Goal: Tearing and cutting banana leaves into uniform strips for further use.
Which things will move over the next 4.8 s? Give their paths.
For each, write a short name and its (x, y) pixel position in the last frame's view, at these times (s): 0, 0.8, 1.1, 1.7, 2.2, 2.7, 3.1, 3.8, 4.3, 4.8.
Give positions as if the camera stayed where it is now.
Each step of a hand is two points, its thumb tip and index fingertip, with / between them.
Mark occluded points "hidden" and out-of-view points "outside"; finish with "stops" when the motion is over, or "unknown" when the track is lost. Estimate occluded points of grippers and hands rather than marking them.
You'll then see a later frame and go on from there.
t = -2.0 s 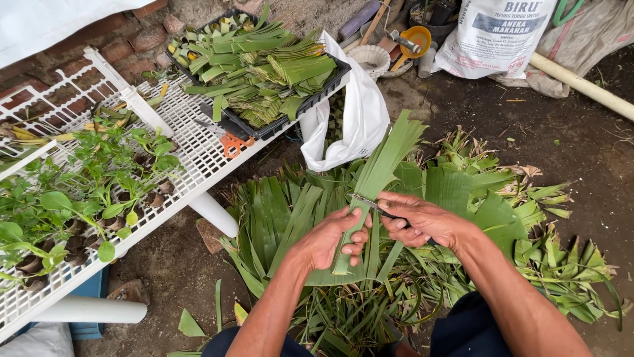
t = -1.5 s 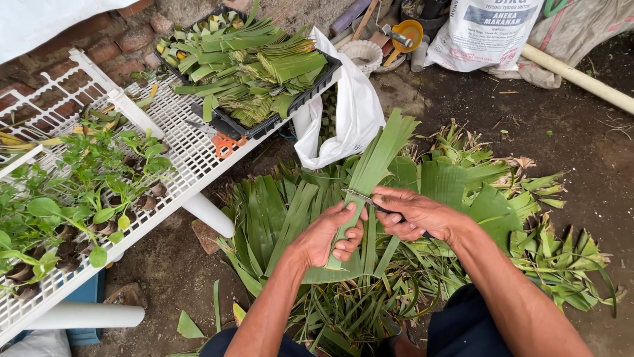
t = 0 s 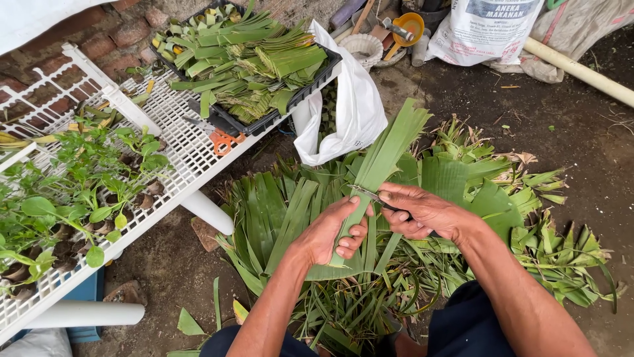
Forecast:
small black-handled knife: (381, 202) (378, 199) (380, 200) (384, 198) (384, 198) (378, 193) (370, 194) (369, 194) hidden hidden
bundle of long banana leaf strips: (376, 173) (375, 173) (373, 173) (372, 173) (372, 172) (371, 171) (375, 164) (374, 164) (327, 254) (337, 260)
left hand: (358, 196)/(367, 208) (353, 199)/(368, 208) (358, 209)/(366, 205) (359, 208)/(366, 204) (356, 206)/(363, 203) (352, 194)/(365, 204) (346, 186)/(361, 214) (335, 178)/(365, 207) (319, 178)/(355, 211) (358, 214)/(350, 219)
right hand: (387, 196)/(368, 179) (384, 196)/(367, 179) (385, 196)/(368, 179) (389, 192)/(372, 179) (387, 190)/(369, 176) (386, 192)/(370, 176) (381, 198)/(365, 179) (381, 197)/(365, 180) (373, 213)/(349, 188) (376, 214)/(355, 186)

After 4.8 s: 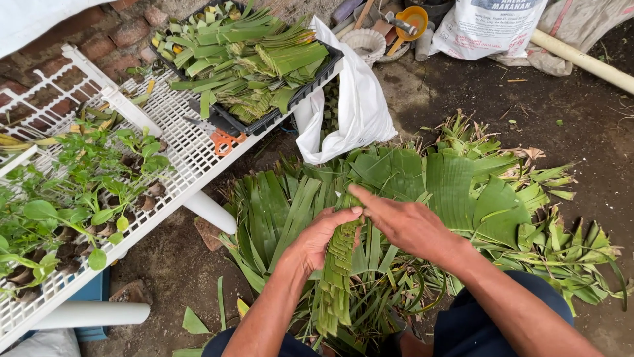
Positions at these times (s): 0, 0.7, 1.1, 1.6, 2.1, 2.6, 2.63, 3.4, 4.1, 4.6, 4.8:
small black-handled knife: hidden (372, 223) (406, 172) (359, 191) (362, 195) (387, 179) (393, 176) (434, 164) (437, 162) (437, 168) (444, 166)
bundle of long banana leaf strips: (339, 260) (328, 285) (297, 324) (332, 244) (353, 238) (375, 231) (379, 227) (416, 207) (413, 197) (406, 184) (409, 185)
bundle of short banana leaf strips: hidden hidden hidden hidden hidden hidden hidden (319, 184) (276, 101) (292, 41) (298, 32)
left hand: (359, 213)/(352, 218) (363, 240)/(350, 236) (354, 284)/(332, 265) (314, 196)/(308, 204) (337, 189)/(347, 185) (319, 169)/(357, 168) (309, 163)/(348, 166) (320, 167)/(322, 153) (286, 120)/(264, 107) (309, 51)/(286, 45) (319, 41)/(294, 35)
right hand: (378, 213)/(356, 185) (381, 229)/(372, 230) (417, 193)/(410, 195) (356, 203)/(355, 220) (349, 203)/(359, 223) (365, 190)/(369, 199) (370, 185)/(374, 195) (415, 170)/(414, 183) (424, 167)/(412, 180) (420, 175)/(414, 190) (425, 172)/(410, 180)

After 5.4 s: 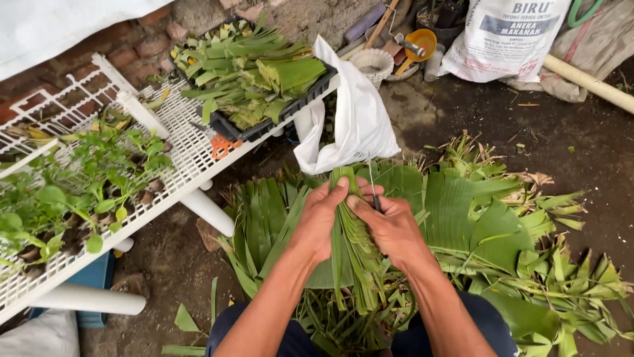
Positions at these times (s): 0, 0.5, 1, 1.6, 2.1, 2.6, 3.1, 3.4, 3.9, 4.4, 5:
small black-handled knife: (374, 195) (400, 211) (354, 281) (366, 289) (369, 240) (385, 231) (389, 232) (426, 261) (396, 242) (407, 242) (398, 238)
bundle of long banana leaf strips: (355, 238) (261, 252) (218, 267) (271, 270) (312, 305) (323, 309) (324, 306) (318, 293) (331, 291) (327, 296) (326, 294)
left hand: (349, 178)/(367, 180) (244, 208)/(264, 207) (197, 225)/(213, 223) (255, 215)/(272, 218) (331, 257)/(340, 256) (320, 295)/(358, 256) (332, 297)/(349, 245) (321, 280)/(346, 238) (336, 281)/(362, 252) (333, 281)/(358, 252) (332, 277)/(356, 247)
right hand: (355, 201)/(356, 210) (382, 211)/(377, 223) (347, 292)/(360, 288) (358, 305)/(365, 299) (333, 254)/(337, 241) (349, 243)/(350, 239) (357, 242)/(356, 236) (397, 274)/(387, 275) (358, 256)/(365, 241) (362, 245)/(371, 233) (356, 247)/(367, 233)

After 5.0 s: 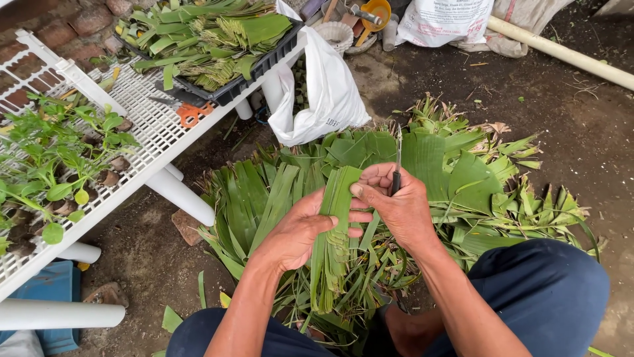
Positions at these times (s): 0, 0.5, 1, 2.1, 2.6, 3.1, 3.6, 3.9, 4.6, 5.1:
small black-handled knife: (397, 172) (401, 176) (425, 177) (395, 172) (392, 172) (379, 177) (371, 174) (357, 192) (353, 186) (409, 165)
bundle of long banana leaf strips: (333, 238) (337, 238) (333, 234) (336, 247) (335, 243) (329, 245) (327, 247) (324, 230) (317, 251) (321, 209)
left hand: (337, 219)/(357, 188) (343, 220)/(360, 188) (336, 215)/(355, 185) (339, 192)/(364, 208) (331, 182)/(359, 210) (338, 191)/(362, 196) (342, 198)/(356, 210) (342, 205)/(350, 211) (344, 213)/(355, 219) (290, 158)/(341, 188)
right hand: (357, 188)/(366, 173) (360, 190)/(367, 173) (390, 187)/(384, 178) (360, 193)/(358, 176) (356, 196)/(355, 172) (347, 197)/(342, 177) (376, 170)/(366, 164) (378, 189)/(359, 173) (363, 190)/(348, 187) (384, 185)/(380, 186)

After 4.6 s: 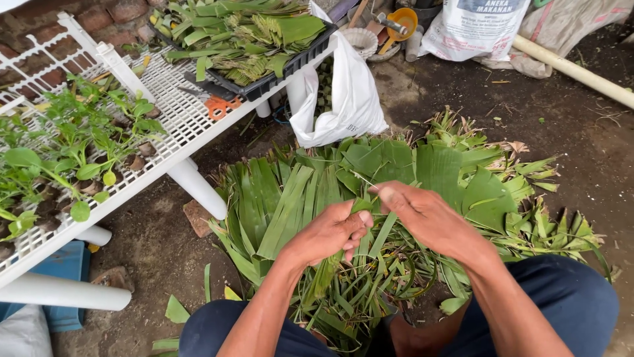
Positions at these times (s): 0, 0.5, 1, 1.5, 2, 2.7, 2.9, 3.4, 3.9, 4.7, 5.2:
small black-handled knife: (377, 188) (433, 172) (395, 187) (366, 181) (423, 157) (413, 171) (418, 163) (410, 178) (374, 202) (356, 210) (398, 212)
bundle of long banana leaf strips: (335, 250) (342, 209) (320, 151) (303, 135) (357, 146) (364, 153) (367, 154) (343, 158) (331, 157) (320, 167) (329, 148)
left hand: (365, 215)/(375, 221) (318, 156)/(363, 190) (340, 165)/(339, 153) (308, 131)/(317, 136) (341, 140)/(373, 148) (358, 153)/(381, 157) (361, 155)/(383, 166) (355, 161)/(358, 162) (346, 156)/(348, 159) (316, 157)/(324, 163) (341, 158)/(349, 164)
right hand: (389, 193)/(372, 189) (406, 190)/(402, 192) (375, 178)/(370, 190) (345, 182)/(343, 185) (395, 163)/(393, 158) (379, 186)/(400, 153) (383, 178)/(396, 151) (377, 194)/(390, 167) (350, 222)/(369, 208) (353, 219)/(354, 213) (395, 210)/(383, 202)

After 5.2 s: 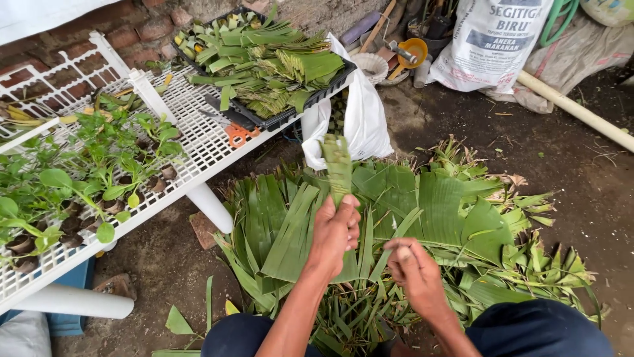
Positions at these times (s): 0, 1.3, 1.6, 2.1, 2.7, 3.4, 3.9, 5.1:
small black-handled knife: (401, 254) (406, 237) (396, 228) (392, 228) (425, 258) (437, 272) (428, 274) (466, 243)
bundle of long banana leaf strips: (339, 188) (391, 220) (376, 241) (377, 233) (417, 266) (393, 264) (397, 268) (383, 271)
left hand: (350, 199)/(357, 204) (382, 235)/(385, 234) (365, 213)/(384, 244) (387, 233)/(386, 249) (422, 273)/(418, 291) (400, 272)/(415, 268) (407, 274)/(415, 279) (366, 231)/(412, 260)
right hand: (399, 252)/(387, 242) (413, 238)/(399, 218) (405, 237)/(389, 209) (407, 244)/(390, 214) (445, 275)/(436, 220) (455, 292)/(430, 252) (440, 287)/(421, 256) (465, 254)/(462, 229)

